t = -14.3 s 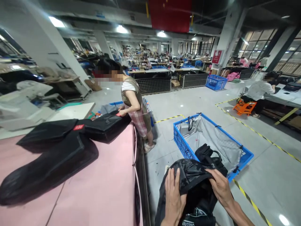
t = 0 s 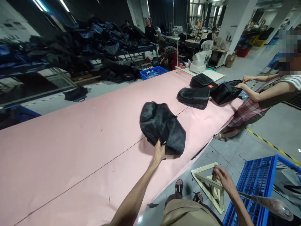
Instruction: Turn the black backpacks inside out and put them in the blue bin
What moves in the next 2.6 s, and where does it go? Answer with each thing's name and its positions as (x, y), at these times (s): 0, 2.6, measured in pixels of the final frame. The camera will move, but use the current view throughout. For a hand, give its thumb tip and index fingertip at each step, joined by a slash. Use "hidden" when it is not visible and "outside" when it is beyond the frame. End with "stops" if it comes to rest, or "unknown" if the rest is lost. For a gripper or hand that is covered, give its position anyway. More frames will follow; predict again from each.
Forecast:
black backpack with white print: (162, 129) (259, 223)
left hand: (165, 144)/(163, 139) outside

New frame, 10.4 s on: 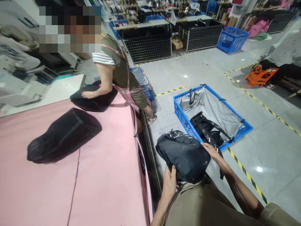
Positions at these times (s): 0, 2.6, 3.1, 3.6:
black backpack with white print: (183, 157) (225, 111) (236, 117) (208, 89)
left hand: (174, 164)/(174, 160) (180, 121)/(178, 116) (183, 127)/(180, 126) (180, 129)/(179, 127)

